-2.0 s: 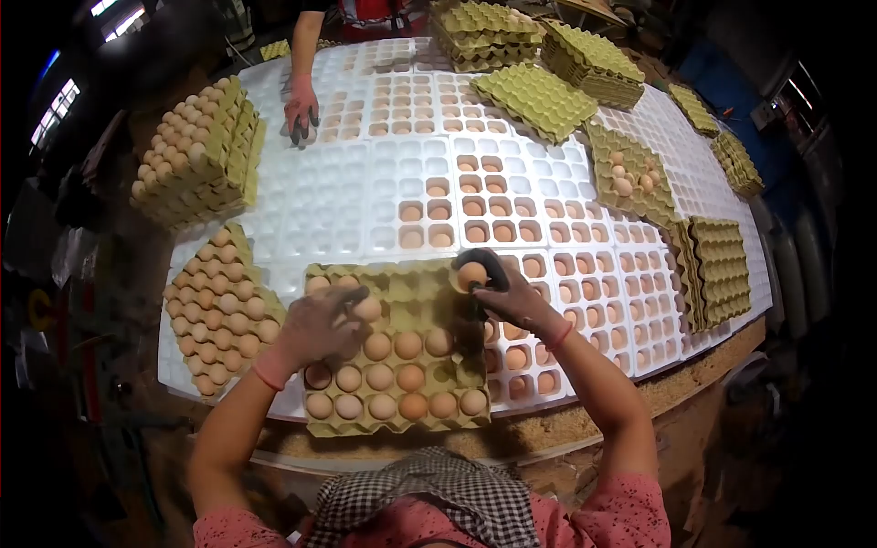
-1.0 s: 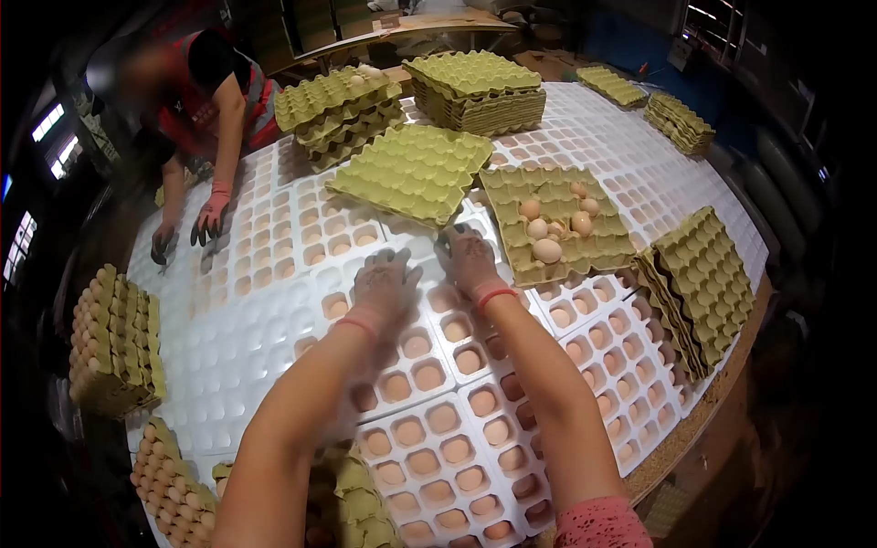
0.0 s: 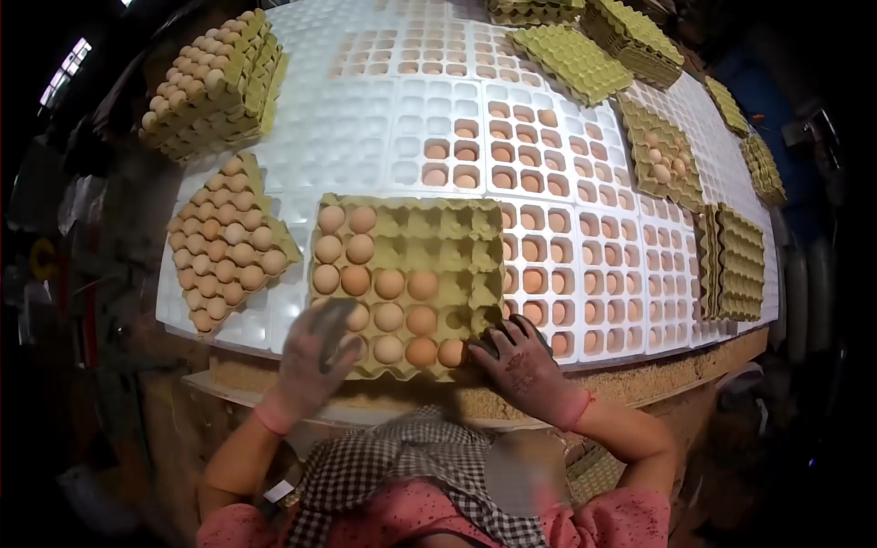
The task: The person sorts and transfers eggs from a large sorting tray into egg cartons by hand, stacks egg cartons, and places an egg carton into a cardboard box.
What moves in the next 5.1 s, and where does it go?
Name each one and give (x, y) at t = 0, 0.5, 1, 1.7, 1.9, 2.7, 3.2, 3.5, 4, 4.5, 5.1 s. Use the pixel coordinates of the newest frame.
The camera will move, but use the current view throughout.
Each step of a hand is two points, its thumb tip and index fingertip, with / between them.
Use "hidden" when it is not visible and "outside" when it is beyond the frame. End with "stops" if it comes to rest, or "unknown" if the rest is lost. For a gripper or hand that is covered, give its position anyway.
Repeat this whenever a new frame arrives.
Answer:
left hand: (352, 351)/(350, 303) (378, 337)/(369, 302) (418, 350)/(421, 310) (580, 106)/(585, 83) (579, 125)/(580, 107) (595, 122)/(610, 111) (549, 99)/(571, 86) (358, 125)/(360, 93) (231, 355)/(211, 325) (317, 373)/(321, 341) (353, 329)/(367, 318)
right hand: (489, 368)/(479, 346) (462, 366)/(466, 328) (437, 291)/(447, 292) (620, 117)/(621, 106) (610, 113)/(613, 110) (614, 68)/(625, 65) (582, 131)/(590, 117) (551, 130)/(556, 111) (508, 110)/(512, 99) (396, 287)/(397, 257) (397, 350)/(391, 329)

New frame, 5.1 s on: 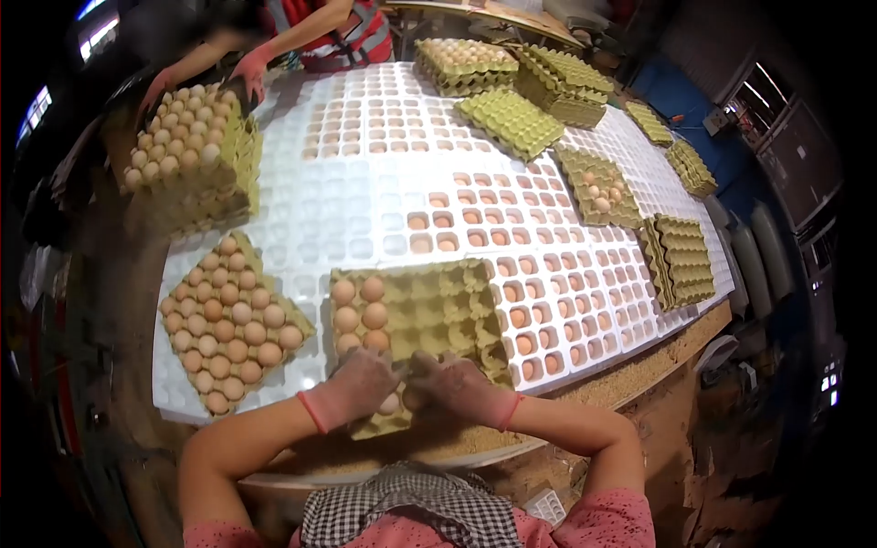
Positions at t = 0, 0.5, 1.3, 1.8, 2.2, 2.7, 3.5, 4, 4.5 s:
brown egg: (375, 341) (375, 341) (375, 341) (375, 341) (375, 341) (399, 318) hidden hidden hidden
left hand: (386, 384)/(394, 372) (379, 241)/(385, 227) (454, 168)/(454, 156) (355, 302)/(339, 264) (365, 445)/(361, 413) (352, 388)/(350, 355) (341, 323)/(348, 298) (360, 219)/(360, 207) (343, 300)/(351, 263)
right hand: (426, 394)/(416, 378) (498, 162)/(509, 154) (469, 154)/(472, 149) (429, 194)/(426, 171) (440, 337)/(431, 308) (394, 325)/(389, 288) (379, 291)/(376, 275) (387, 232)/(395, 215) (377, 321)/(364, 295)

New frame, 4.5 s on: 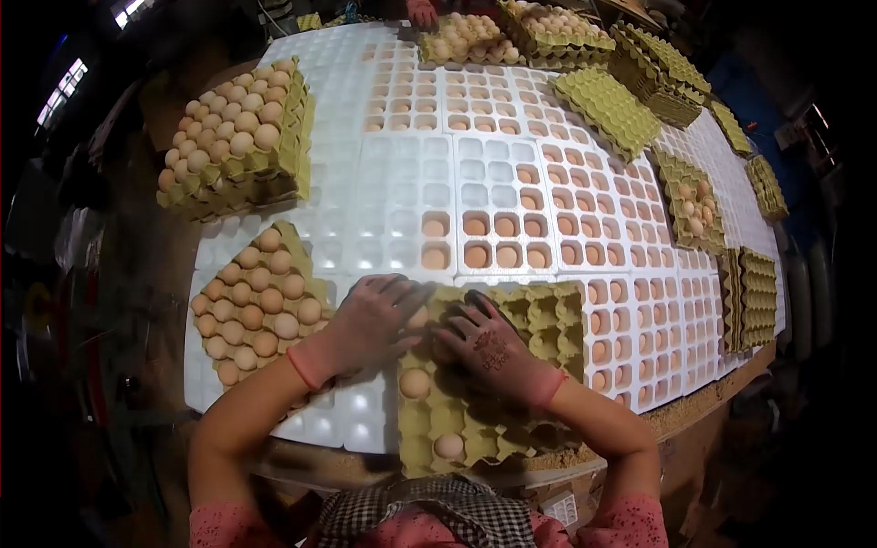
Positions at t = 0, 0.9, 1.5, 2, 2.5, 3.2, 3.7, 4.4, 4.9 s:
green pulp egg tray: (491, 381) (491, 381) (491, 381) (530, 354) (784, 302) (758, 293) (757, 301) stops
green pulp egg tray: (256, 308) (256, 308) (256, 308) (256, 308) (256, 308) (256, 308) (256, 308) (272, 330) (310, 363)
brown egg: (414, 384) (469, 199) hidden hidden hidden hidden hidden hidden hidden
pale egg: (448, 447) (519, 198) hidden hidden hidden hidden hidden hidden hidden
left hand: (417, 337)/(430, 292) (476, 209)/(475, 171) (459, 238)/(454, 198) (435, 429)/(446, 414) (728, 414)/(730, 379) (515, 482)/(507, 443) (415, 467)/(374, 445) (211, 369)/(220, 344) (246, 390)/(266, 375)
right hand: (452, 358)/(440, 328) (516, 212)/(527, 186) (563, 218)/(573, 194) (620, 406)/(655, 374) (730, 394)/(740, 380) (727, 336)/(741, 317) (715, 290)/(721, 270) (279, 278)/(309, 275) (274, 288)/(286, 252)

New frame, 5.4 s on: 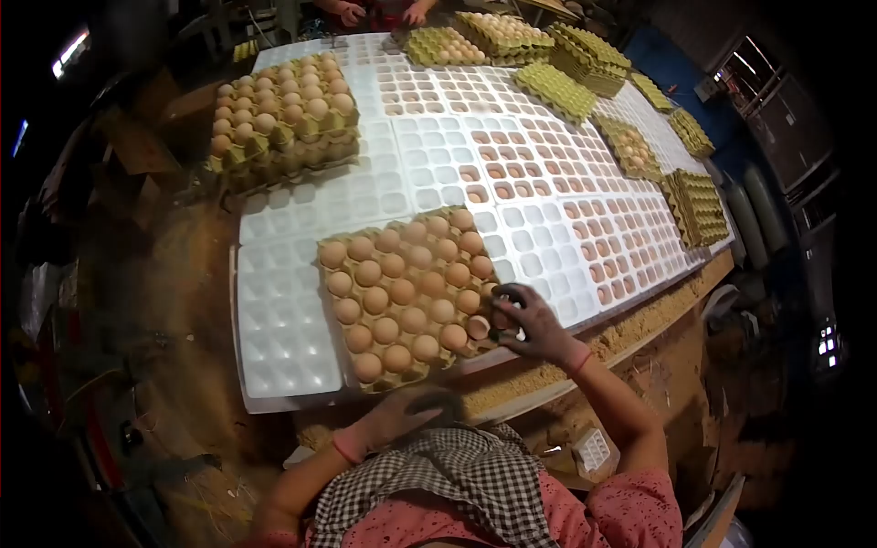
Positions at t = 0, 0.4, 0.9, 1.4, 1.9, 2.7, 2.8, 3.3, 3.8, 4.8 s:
left hand: (446, 413)/(454, 391) (489, 349)/(492, 313) (495, 312)/(485, 287) (541, 251)/(537, 226) (472, 171)/(465, 155) (416, 212)/(403, 192) (427, 239)/(420, 209) (435, 191)/(432, 177) (427, 142)/(420, 134) (396, 270)/(400, 243)
right hand: (499, 332)/(488, 301) (523, 316)/(513, 301) (525, 272)/(519, 241) (553, 241)/(559, 223) (524, 194)/(523, 180) (485, 220)/(474, 193) (458, 241)/(453, 226) (440, 174)/(447, 163) (428, 153)/(428, 139) (433, 250)/(424, 230)

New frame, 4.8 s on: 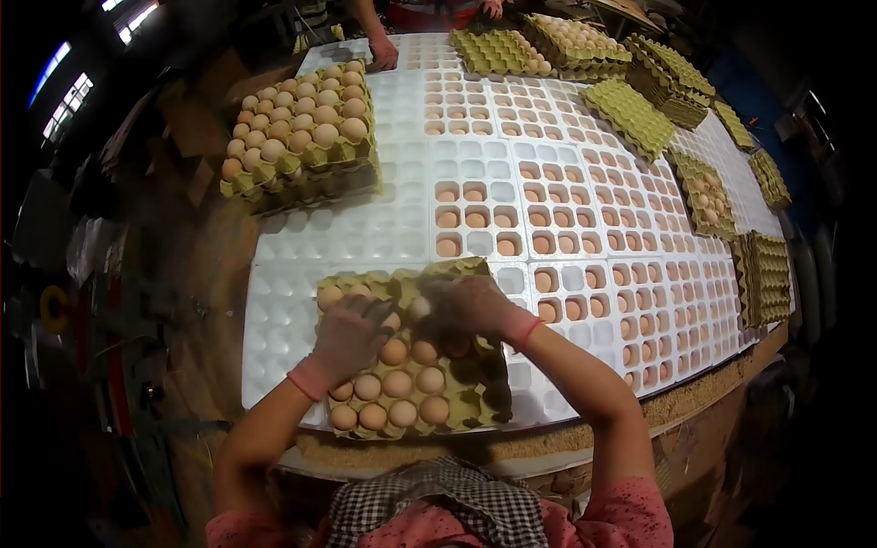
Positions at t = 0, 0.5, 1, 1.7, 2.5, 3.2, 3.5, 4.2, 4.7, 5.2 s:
pale egg: (421, 307) (488, 264) hidden hidden hidden hidden hidden hidden hidden hidden
left hand: (382, 336)/(392, 306) (425, 375)/(437, 346) (449, 168)/(447, 146) (363, 206)/(367, 186) (315, 339)/(304, 314) (367, 211)/(360, 192) (350, 228)/(350, 203) (386, 365)/(391, 336) (365, 410)/(369, 373) (527, 331)/(536, 303)
right hand: (431, 317)/(427, 291) (489, 280)/(497, 248) (494, 178)/(500, 171) (402, 255)/(397, 234) (362, 337)/(343, 318) (376, 211)/(390, 191) (392, 239)/(395, 210) (440, 433)/(437, 396) (432, 394)/(428, 367) (574, 287)/(586, 263)

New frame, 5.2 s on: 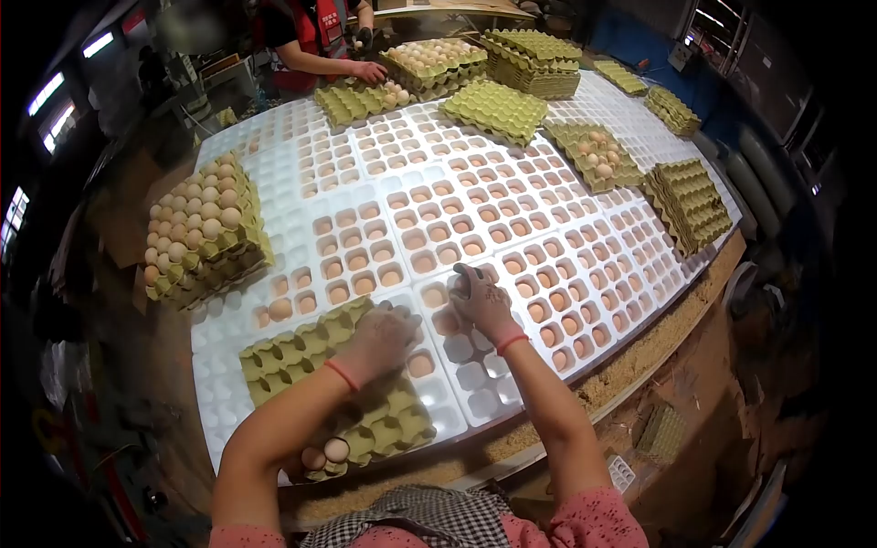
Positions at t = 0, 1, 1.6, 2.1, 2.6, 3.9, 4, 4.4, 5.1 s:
green pulp egg tray: (336, 390) (336, 390) (336, 390) (336, 390) (336, 390) (330, 374) (387, 336) (579, 271) (693, 195)
brown egg: (266, 417) (266, 417) (248, 410) hidden hidden hidden hidden hidden hidden
brown egg: (291, 464) (291, 464) (291, 464) (312, 450) (341, 430) hidden hidden hidden hidden
left hand: (415, 347)/(417, 319) (265, 309)/(266, 283) (255, 425)/(240, 396) (295, 490)/(283, 469) (340, 454)/(333, 413) (267, 415)/(244, 393) (306, 415)/(277, 379) (544, 329)/(541, 297) (597, 372)/(605, 350)
right hand: (453, 293)/(459, 267) (425, 359)/(426, 331) (327, 460)/(310, 440) (278, 435)/(277, 419) (493, 360)/(497, 340) (420, 393)/(428, 359) (493, 337)/(496, 301) (563, 384)/(586, 332) (690, 233)/(693, 223)

